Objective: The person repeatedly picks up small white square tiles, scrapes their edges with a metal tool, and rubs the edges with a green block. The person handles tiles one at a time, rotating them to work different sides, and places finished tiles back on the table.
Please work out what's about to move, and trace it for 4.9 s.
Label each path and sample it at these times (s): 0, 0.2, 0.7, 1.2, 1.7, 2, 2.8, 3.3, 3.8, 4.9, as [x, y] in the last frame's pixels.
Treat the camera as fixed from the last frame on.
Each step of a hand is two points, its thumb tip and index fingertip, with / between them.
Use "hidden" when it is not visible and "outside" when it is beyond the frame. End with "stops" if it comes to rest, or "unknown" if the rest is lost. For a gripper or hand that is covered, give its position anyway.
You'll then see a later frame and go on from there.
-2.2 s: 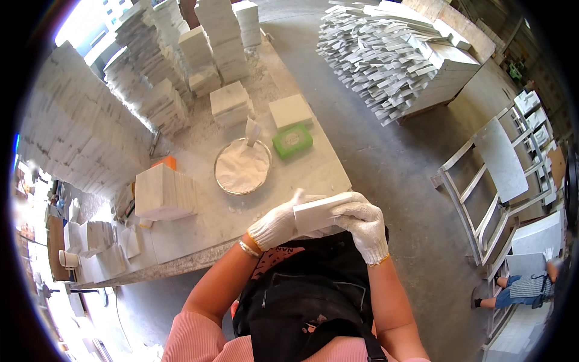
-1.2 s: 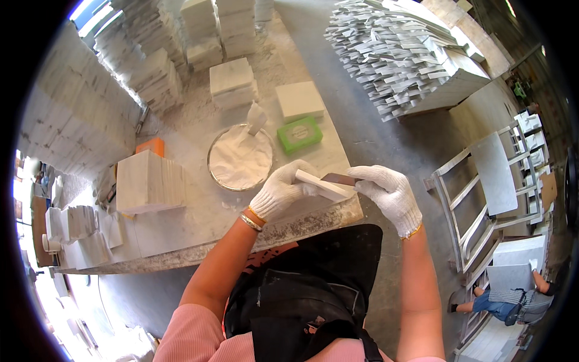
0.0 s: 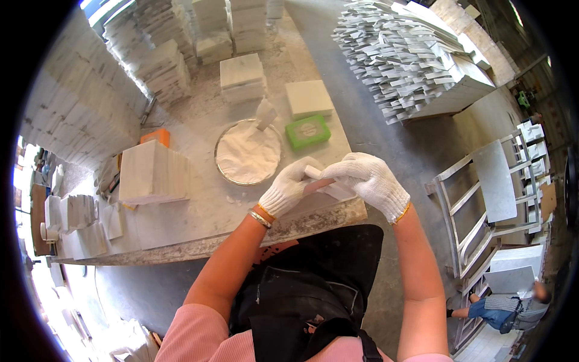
small white square tile: [327, 183] [325, 181] [326, 183] [328, 185] [328, 184] [328, 185] [326, 183] [329, 184] [323, 179] [293, 269]
flat metal scraper blade: [318, 186] [334, 192] [335, 188] [339, 180] [346, 181] [346, 178] [335, 177] [356, 182] [352, 187] [296, 174]
left hand: [329, 185]/[323, 177] [318, 187]/[320, 177] [313, 185]/[317, 175] [323, 187]/[321, 175] [319, 187]/[321, 177] [320, 186]/[321, 176] [322, 187]/[323, 176] [317, 186]/[321, 175] [317, 180]/[317, 172] [306, 269]/[311, 265]
right hand: [347, 179]/[329, 174] [354, 189]/[345, 182] [357, 189]/[347, 181] [356, 192]/[353, 179] [362, 199]/[360, 183] [356, 199]/[357, 182] [342, 199]/[345, 181] [365, 205]/[367, 188] [349, 209]/[359, 186] [308, 298]/[305, 291]

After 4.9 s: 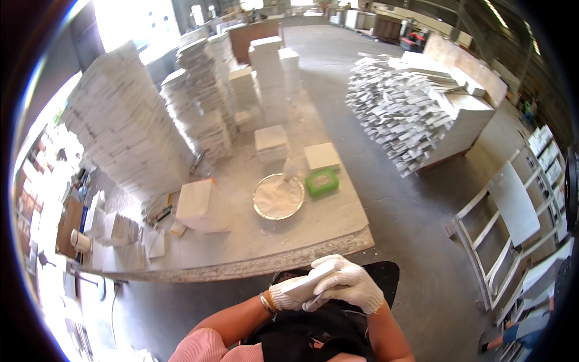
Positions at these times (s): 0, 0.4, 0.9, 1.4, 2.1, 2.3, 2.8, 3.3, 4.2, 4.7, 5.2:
small white square tile: [312, 280] [283, 265] [282, 258] [293, 261] [316, 256] [330, 262] [324, 253] [333, 259] [354, 220] stops
flat metal scraper blade: [316, 206] [301, 203] [295, 207] stops
green sanding block: [322, 182] [322, 182] [323, 183] [341, 198] [344, 249] [366, 237] [354, 243] [363, 244] [387, 227] [381, 214] [378, 215]
left hand: [325, 285]/[329, 283] [273, 264]/[285, 253] [274, 254]/[280, 244] [287, 258]/[290, 246] [321, 257]/[318, 240] [327, 261]/[326, 243] [323, 254]/[320, 238] [330, 255]/[327, 243] [353, 224]/[345, 199] [356, 245]/[357, 211] [358, 238]/[356, 210]
right hand: [322, 299]/[320, 292] [312, 207]/[312, 201] [335, 187]/[328, 166] [340, 209]/[346, 183] [336, 257]/[357, 230] [353, 244]/[373, 223] [345, 251]/[365, 226] [355, 248]/[374, 225] [393, 220]/[392, 217] [381, 206]/[387, 204] [378, 208]/[390, 203]

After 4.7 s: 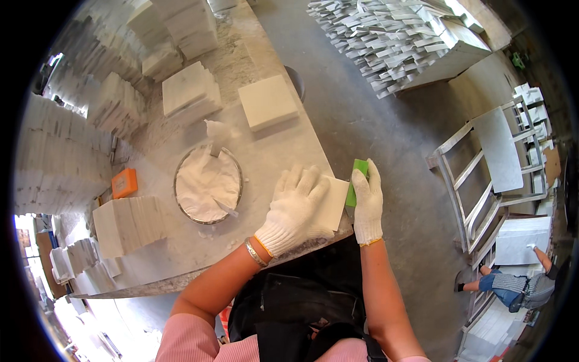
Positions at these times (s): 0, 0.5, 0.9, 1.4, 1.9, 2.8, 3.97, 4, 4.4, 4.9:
small white square tile: [324, 202] [322, 204] [328, 197] [330, 193] stops
green sanding block: [358, 183] [355, 188] [379, 185] [360, 198] [356, 181] [361, 181] [355, 179] [356, 181] [358, 184] [358, 171]
left hand: [325, 228]/[324, 183] [327, 222]/[323, 184] [341, 222]/[343, 190] [331, 221]/[326, 176] stops
right hand: [359, 173]/[367, 162] [355, 179]/[371, 164] [383, 177]/[386, 164] [361, 196]/[359, 172] [352, 184]/[356, 162] [361, 174]/[361, 158] [353, 183]/[357, 161] [355, 183]/[357, 161] [355, 184]/[358, 163] [355, 163]/[356, 148]

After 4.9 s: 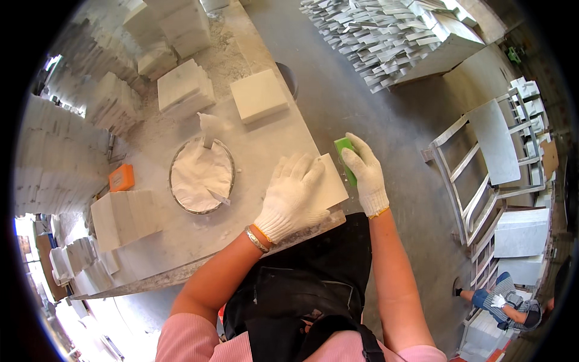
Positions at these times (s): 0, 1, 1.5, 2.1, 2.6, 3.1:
small white square tile: [324, 184] [294, 235] [311, 253] [315, 258] [317, 272] [310, 270]
green sanding block: [348, 159] [279, 178] stops
left hand: [326, 209]/[319, 165] [302, 264]/[277, 215] [315, 288]/[296, 225] [325, 275]/[305, 243] [300, 272]/[305, 252] [301, 274]/[306, 256]
right hand: [345, 151]/[347, 137] [328, 270]/[327, 237] [365, 239]/[370, 217] [327, 281]/[325, 243] [352, 266]/[334, 254] [345, 266]/[324, 252]

